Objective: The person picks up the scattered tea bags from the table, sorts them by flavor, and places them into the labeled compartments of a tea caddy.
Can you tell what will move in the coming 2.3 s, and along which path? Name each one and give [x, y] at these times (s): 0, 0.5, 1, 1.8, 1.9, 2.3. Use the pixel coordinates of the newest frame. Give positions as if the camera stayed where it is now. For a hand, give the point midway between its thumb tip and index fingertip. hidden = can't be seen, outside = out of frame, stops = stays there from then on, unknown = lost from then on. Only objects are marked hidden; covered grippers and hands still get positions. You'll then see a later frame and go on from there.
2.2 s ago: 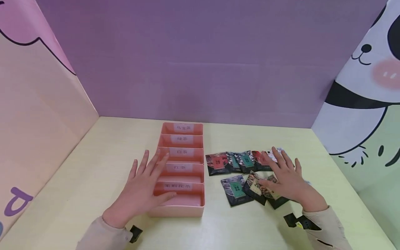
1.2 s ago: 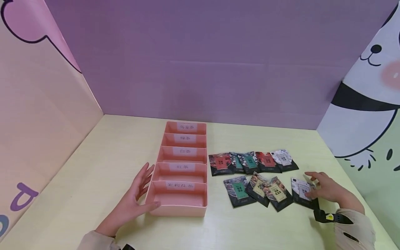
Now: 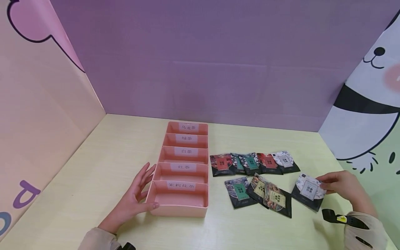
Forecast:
white and black tea bag: [309, 192] [302, 175] [274, 156] [224, 144] [220, 143] [203, 139]
right hand: [310, 181] [306, 167] [278, 147] [230, 135] [225, 134] [210, 132]

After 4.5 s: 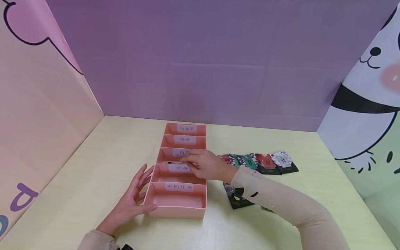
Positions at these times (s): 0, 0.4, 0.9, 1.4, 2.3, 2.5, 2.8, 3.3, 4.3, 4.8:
black tea bag with yellow label: hidden hidden hidden [275, 200] [275, 200] [275, 200] [274, 199] [276, 202] [282, 209] [267, 197]
right hand: [178, 164] [185, 163] [204, 163] [230, 161] [254, 170] [255, 181] [258, 193] [260, 193] [267, 190] [263, 179]

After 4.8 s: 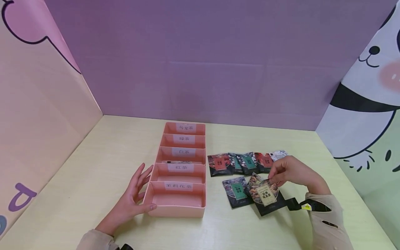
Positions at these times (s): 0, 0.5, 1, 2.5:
black tea bag with yellow label: [267, 196] [249, 164] [239, 149] [197, 117]
right hand: [263, 178] [254, 154] [247, 141] [203, 111]

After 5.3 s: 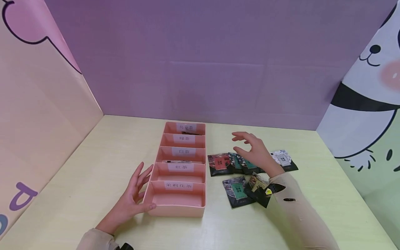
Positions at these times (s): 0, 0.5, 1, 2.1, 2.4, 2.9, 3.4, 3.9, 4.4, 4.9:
black tea bag with yellow label: [259, 190] [259, 190] [259, 190] [258, 189] [259, 189] [259, 187] [258, 184] [256, 178] [248, 169] [239, 159]

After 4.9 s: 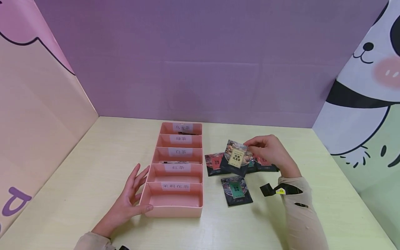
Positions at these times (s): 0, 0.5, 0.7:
black tea bag with yellow label: [236, 158] [226, 146] [219, 136]
right hand: [240, 146] [230, 133] [225, 127]

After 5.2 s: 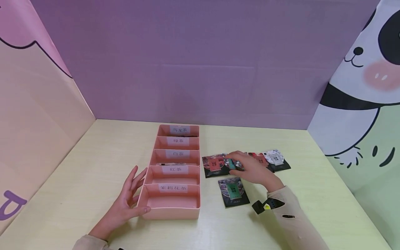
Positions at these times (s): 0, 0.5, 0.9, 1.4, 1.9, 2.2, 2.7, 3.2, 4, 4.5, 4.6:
black tea bag with green label: [233, 192] [233, 192] [234, 192] [233, 191] [230, 201] [229, 201] [230, 201] [234, 206] [230, 182] [226, 162] [225, 159]
right hand: [221, 163] [227, 173] [228, 182] [228, 182] [225, 182] [221, 185] [220, 192] [225, 192] [233, 175] [231, 161] [230, 159]

